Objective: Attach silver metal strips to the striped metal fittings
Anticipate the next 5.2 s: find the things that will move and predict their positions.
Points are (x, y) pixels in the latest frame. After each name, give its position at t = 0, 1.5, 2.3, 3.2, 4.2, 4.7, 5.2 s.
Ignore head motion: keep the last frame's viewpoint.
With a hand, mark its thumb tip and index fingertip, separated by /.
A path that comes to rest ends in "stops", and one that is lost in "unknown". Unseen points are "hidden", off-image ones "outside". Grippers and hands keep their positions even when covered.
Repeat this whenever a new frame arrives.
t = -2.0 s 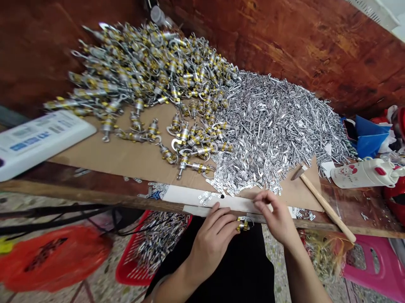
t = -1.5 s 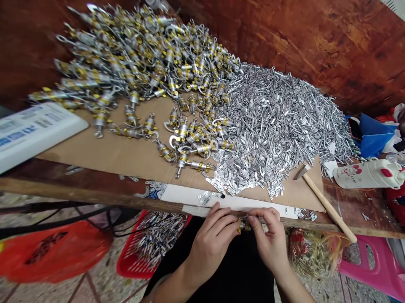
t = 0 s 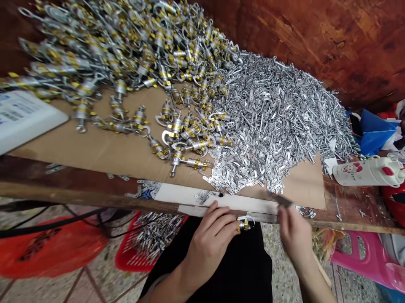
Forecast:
small hammer with wooden handle: (301, 238) (323, 205) (323, 205) (323, 204) (316, 217) (329, 216) (330, 214)
left hand: (236, 225)/(242, 225) (236, 227)/(241, 230) (238, 224)/(247, 216) (236, 225)/(242, 225) (240, 226)/(241, 219) (169, 247)/(172, 229) (197, 119)/(187, 113)
right hand: (281, 207)/(275, 204) (250, 232)/(247, 229) (254, 187)/(248, 186) (298, 183)/(306, 176) (307, 198)/(301, 196) (313, 182)/(318, 177) (226, 148)/(227, 132)

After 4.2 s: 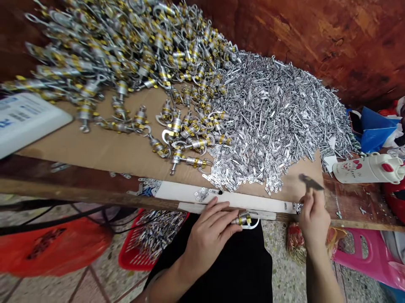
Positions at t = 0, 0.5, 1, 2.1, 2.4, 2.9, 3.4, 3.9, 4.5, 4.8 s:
small hammer with wooden handle: (315, 215) (328, 213) stops
yellow-striped metal hook fitting: hidden hidden hidden hidden hidden (209, 177) (243, 224) (241, 227) (240, 235) (244, 226)
bunch of yellow-striped metal fittings: (185, 132) (185, 132) (190, 133) (183, 143) (190, 144) (183, 149) stops
left hand: (238, 224)/(239, 217) (167, 244)/(171, 227) (195, 119)/(185, 114) (207, 176)/(211, 157) (217, 171)/(218, 160) (205, 191)/(213, 183) (233, 230)/(243, 227) (236, 233)/(245, 234) (239, 234)/(244, 236) (242, 230)/(247, 222)
right hand: (305, 196)/(300, 194) (311, 180)/(316, 175) (224, 147)/(225, 132) (216, 165)/(208, 164) (263, 148)/(259, 139) (261, 188)/(256, 184) (256, 191)/(253, 194) (252, 247)/(244, 242) (249, 236)/(243, 233) (249, 217)/(247, 223)

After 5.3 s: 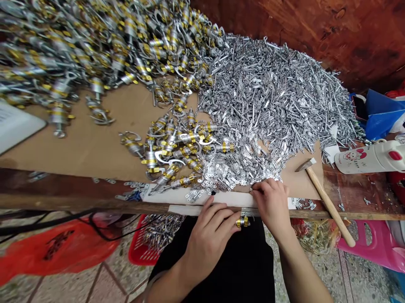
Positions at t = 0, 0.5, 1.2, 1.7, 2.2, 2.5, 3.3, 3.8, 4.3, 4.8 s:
small hammer with wooden handle: (329, 203) (329, 203) (329, 203) (329, 203) (329, 203) (327, 202) (314, 271) (309, 235) (323, 196) (323, 196)
left hand: (238, 223)/(242, 216) (236, 224)/(240, 223) (236, 223)/(240, 223) (235, 223)/(238, 223) (236, 222)/(242, 219) (237, 222)/(244, 217) (238, 223)/(242, 211) (237, 223)/(238, 217) (236, 223)/(241, 222) (235, 232)/(243, 227)
right hand: (254, 188)/(253, 191) (244, 207)/(241, 211) (255, 226)/(241, 214) unknown

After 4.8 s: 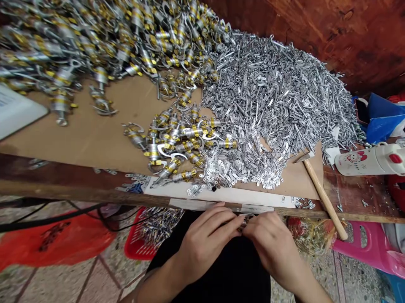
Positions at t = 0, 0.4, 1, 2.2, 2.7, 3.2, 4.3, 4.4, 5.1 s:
small hammer with wooden handle: (323, 195) (323, 195) (323, 195) (323, 195) (323, 195) (323, 195) (294, 248) (289, 245) (325, 204)
left hand: (235, 227)/(243, 223) (235, 224)/(240, 226) (238, 228)/(245, 219) (236, 219)/(240, 219) (237, 218)/(241, 218) (238, 218)/(241, 220) (238, 218)/(242, 219) (238, 218)/(242, 219) (233, 225)/(247, 227)
right hand: (253, 230)/(244, 234) (256, 226)/(250, 226) (251, 214)/(245, 219) (246, 206)/(243, 210) (250, 241)/(254, 257) unknown

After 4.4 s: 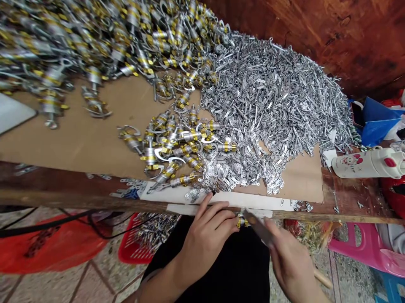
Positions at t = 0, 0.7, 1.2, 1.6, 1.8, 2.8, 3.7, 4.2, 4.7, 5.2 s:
small hammer with wooden handle: (288, 251) (323, 208) (323, 208) (323, 208) (323, 208) (323, 208) (323, 208) (323, 208) (323, 208) (327, 212)
yellow-striped metal hook fitting: (241, 221) (246, 227) (244, 226) (243, 231) (241, 229) (243, 221) (244, 222) (243, 220) (241, 219) (245, 222)
left hand: (237, 224)/(241, 224) (233, 231)/(246, 232) (232, 233)/(243, 228) (232, 227)/(238, 231) (234, 227)/(240, 236) (232, 229)/(242, 223) (236, 229)/(243, 225) (235, 227)/(243, 224) stops
right hand: (267, 240)/(259, 217) (264, 184)/(262, 184) (252, 240)/(242, 243) (255, 228)/(250, 229) (250, 230)/(245, 229) (248, 209)/(241, 210) (251, 204)/(246, 205) (248, 207)/(244, 208) (262, 222)/(244, 216) (318, 195)/(317, 192)

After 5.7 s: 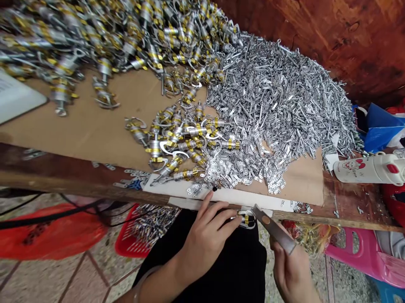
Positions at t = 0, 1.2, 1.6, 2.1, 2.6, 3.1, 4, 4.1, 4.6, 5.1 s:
small hammer with wooden handle: (291, 261) (324, 214) stops
yellow-striped metal hook fitting: (187, 174) (184, 177) (235, 232) (239, 232) (236, 231) (237, 231) (241, 219) stops
left hand: (232, 223)/(243, 221) (187, 184)/(192, 180) (223, 238)/(234, 230) (228, 232)/(237, 231) (231, 228)/(237, 232) (232, 227)/(238, 233) (236, 220)/(243, 211) (237, 220)/(244, 211) (236, 219)/(241, 219) (234, 223)/(241, 220)
right hand: (267, 237)/(256, 221) (256, 188)/(252, 187) (247, 224)/(243, 228) (249, 233)/(244, 230) (243, 228)/(238, 225) (244, 228)/(238, 230) (247, 206)/(248, 207) (252, 193)/(249, 194) (253, 207)/(246, 209) (245, 210)/(241, 213)

